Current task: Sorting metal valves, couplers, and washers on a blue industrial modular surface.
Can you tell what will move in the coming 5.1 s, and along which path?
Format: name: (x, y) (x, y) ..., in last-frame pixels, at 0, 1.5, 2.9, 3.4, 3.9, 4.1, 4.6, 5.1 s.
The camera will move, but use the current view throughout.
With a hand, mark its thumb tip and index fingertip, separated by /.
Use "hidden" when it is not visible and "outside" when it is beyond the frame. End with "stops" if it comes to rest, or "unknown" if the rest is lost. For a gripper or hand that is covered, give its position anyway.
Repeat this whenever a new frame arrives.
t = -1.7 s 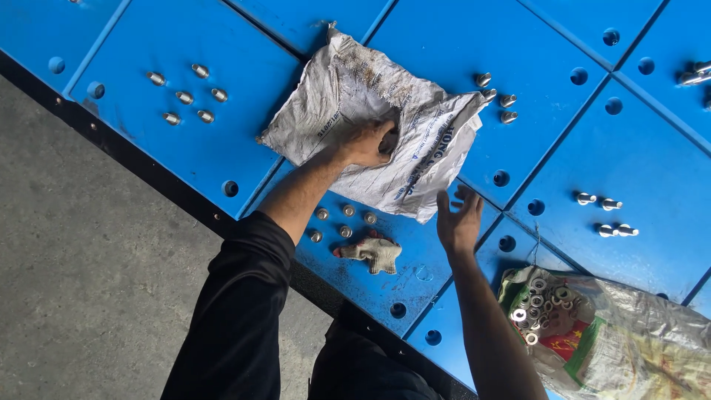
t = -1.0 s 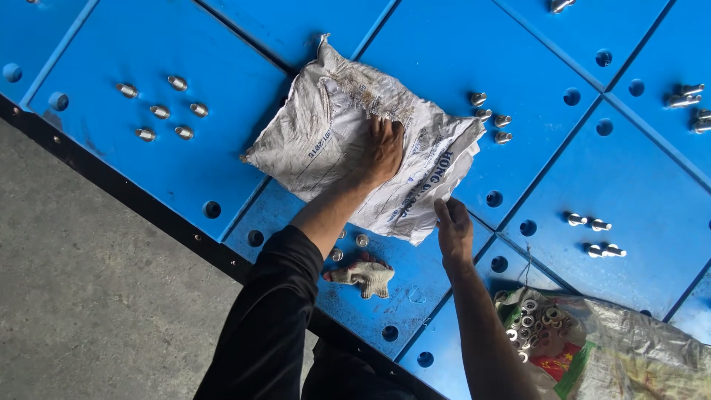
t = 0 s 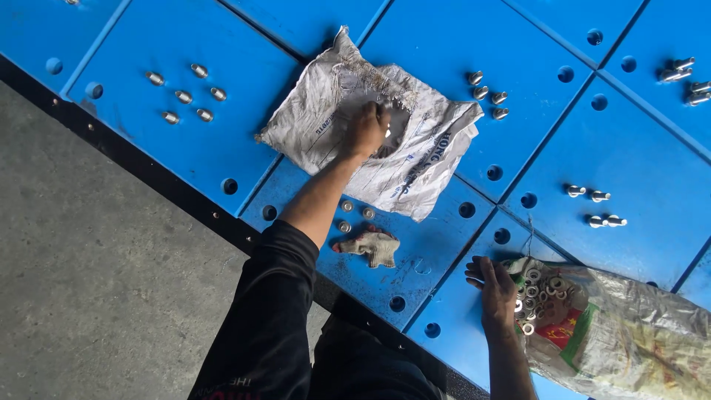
white woven sack: (372, 131) (354, 121) stops
handful of steel bolts: (386, 128) (461, 377) (496, 378) (494, 387) (486, 382) (493, 386) (511, 385) (510, 358)
steel hex bolt: hidden hidden (520, 358) (531, 366) (530, 371) (536, 377) outside outside
left hand: (388, 113)/(381, 112) (472, 352)/(475, 371) (527, 370)/(519, 358) (516, 368)/(507, 364) (510, 370)/(503, 368) (521, 380)/(512, 378) (528, 360)/(522, 367) (517, 337)/(522, 342)
right hand: (487, 259)/(474, 259) (555, 333)/(546, 322) (548, 352)/(538, 348) (541, 370)/(549, 365) (538, 387)/(539, 364) (542, 390)/(543, 370) outside outside

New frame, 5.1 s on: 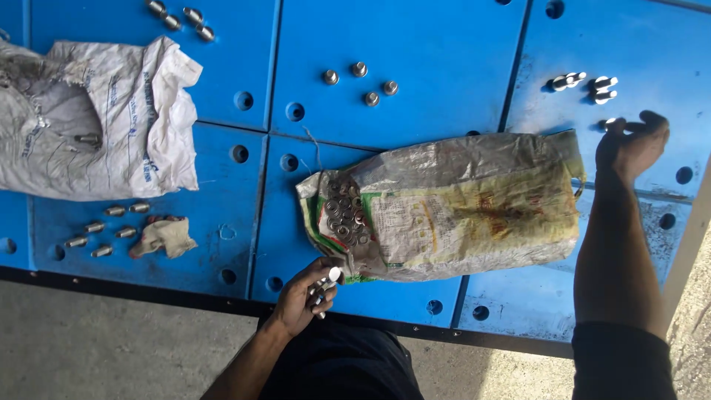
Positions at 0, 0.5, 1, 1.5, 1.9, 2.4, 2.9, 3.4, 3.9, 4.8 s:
handful of steel bolts: (320, 291) (311, 301) (303, 298) (318, 296) (338, 312) (442, 319) (525, 296) (530, 305) (543, 288) (526, 293)
steel hex bolt: (334, 273) (326, 280) (307, 280) (330, 274) (341, 303) (478, 305) (569, 273) (665, 117) (690, 106) (690, 106)
steel hex bolt: hidden hidden hidden hidden hidden hidden hidden hidden (595, 270) (589, 301)
few steel washers: hidden hidden (365, 210) (353, 268) (350, 312) (490, 305) (576, 269) (605, 238) (633, 209) (584, 300)
left hand: (322, 267)/(336, 268) (319, 270)/(314, 271) (296, 268)/(311, 266) (323, 267)/(332, 262) (337, 280)/(349, 275) (457, 289)/(459, 286) (533, 254)/(530, 268) (526, 275)/(536, 291) (543, 253)/(552, 261) (556, 295)/(557, 275)
right hand: (618, 127)/(641, 116) (338, 204)/(337, 192) (356, 209)/(364, 210) (351, 268)/(363, 267) (351, 318)/(350, 314) (487, 309)/(500, 301) (573, 275)/(584, 266) (660, 113)/(673, 113) (639, 209)/(628, 217) (587, 291)/(581, 290)

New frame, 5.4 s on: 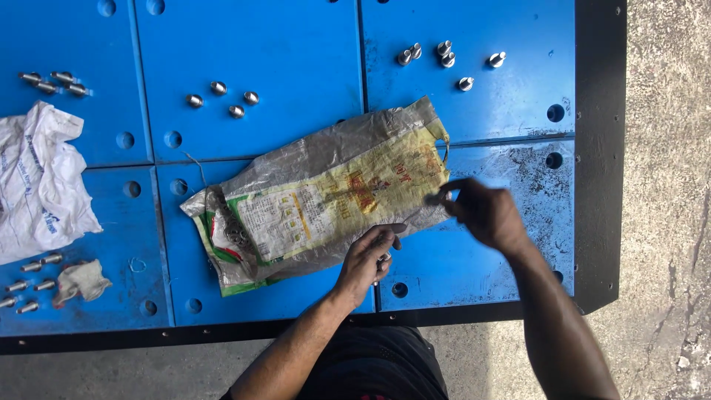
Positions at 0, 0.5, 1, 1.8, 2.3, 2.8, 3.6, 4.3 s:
handful of steel bolts: (383, 259) (375, 264) (375, 265) (386, 276) (381, 294) (340, 284) (198, 316) (175, 302)
steel hex bolt: (437, 199) (504, 94) (503, 84) stops
steel hex bolt: hidden (387, 243) (389, 231) (403, 240) (525, 102) (539, 84) stops
left hand: (394, 241)/(405, 233) (372, 234)/(388, 237) (376, 226)/(391, 221) (387, 239)/(403, 234) (381, 274)/(390, 273) (332, 263)/(349, 264) (192, 307)/(207, 296) (161, 285)/(190, 284)
right hand: (445, 200)/(445, 189) (503, 97)/(515, 97) (414, 226)/(412, 218) (406, 249)/(416, 233) (521, 101)/(532, 103) (449, 158)/(454, 157) (262, 219)/(249, 209) (246, 226)/(260, 210)

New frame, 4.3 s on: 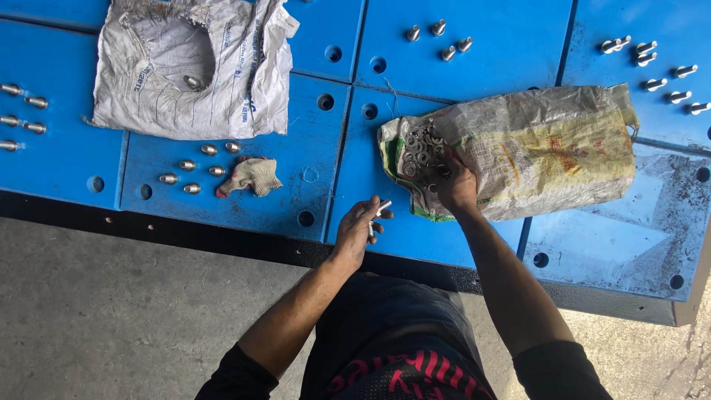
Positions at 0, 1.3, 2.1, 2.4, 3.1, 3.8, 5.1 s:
handful of steel bolts: (374, 222) (401, 221) (496, 270) hidden hidden hidden hidden
steel hex bolt: (383, 208) (421, 202) (529, 245) (619, 231) (621, 224) stops
steel hex bolt: hidden hidden hidden (517, 255) (524, 228) (523, 233) (582, 241)
few steel washers: (443, 171) (437, 196) (543, 252) (548, 249) (562, 242) (543, 237) hidden
left hand: (376, 200)/(383, 210) (413, 202)/(418, 198) (508, 240)/(512, 254) (508, 246)/(512, 246) (515, 223)/(515, 218) (515, 228)/(515, 226) (547, 236)/(545, 235)
right hand: (427, 170)/(436, 160) (436, 195)/(433, 198) (537, 253)/(545, 241) (620, 232)/(623, 228) (570, 234)/(554, 237) (560, 224)/(539, 236) (578, 248)/(581, 238)

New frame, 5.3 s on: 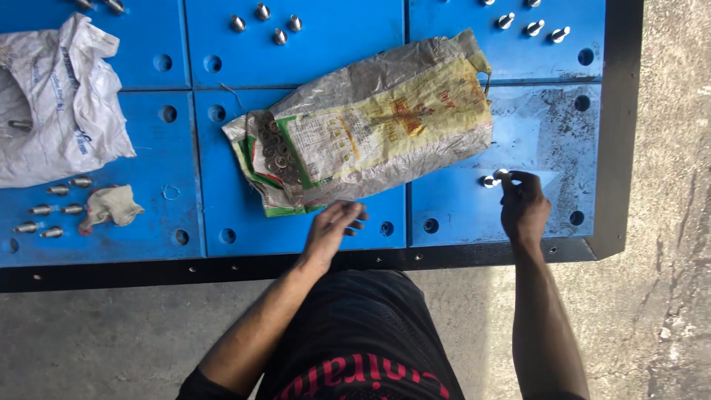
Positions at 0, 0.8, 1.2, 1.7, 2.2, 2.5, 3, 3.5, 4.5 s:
white woven sack: (50, 109) (50, 109) (50, 109) (50, 109) (96, 113) (109, 111) (134, 111) (116, 102) (36, 110)
steel hex bolt: (502, 176) (531, 174) stops
few steel washers: hidden (490, 204) (301, 220) (275, 200) (306, 226) hidden hidden hidden hidden
left hand: (354, 208)/(361, 209) (291, 159)/(285, 147) (248, 153)/(244, 149) (64, 106)/(51, 98) (123, 86)/(121, 94) (140, 95)/(138, 96) (156, 94)/(158, 96) (151, 102)/(143, 95) (14, 91)/(39, 94)
right hand: (503, 177)/(511, 177) (485, 183)/(481, 172) (302, 205)/(291, 209) (274, 196)/(272, 196) (303, 221)/(307, 223) (278, 212)/(281, 214) (260, 211)/(265, 213) (239, 208)/(246, 212) (227, 209)/(235, 212)

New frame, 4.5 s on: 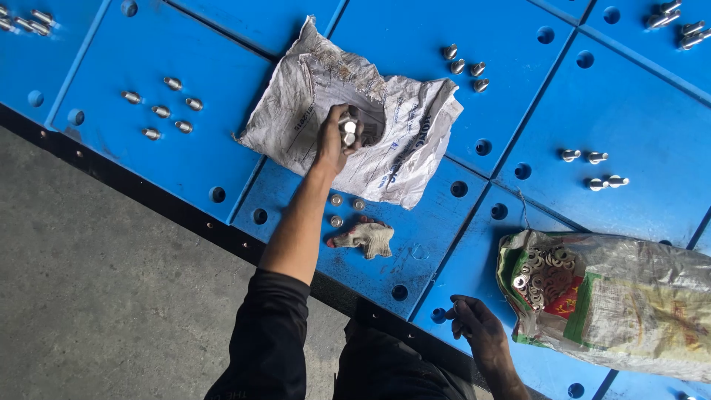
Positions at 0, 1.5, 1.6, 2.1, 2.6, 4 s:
handful of steel bolts: (349, 130) outside outside outside outside outside
left hand: (343, 106)/(354, 115) outside outside outside/(635, 398) (649, 391)/outside (660, 387)/(653, 388)
right hand: (461, 304)/(452, 300) outside outside outside outside outside

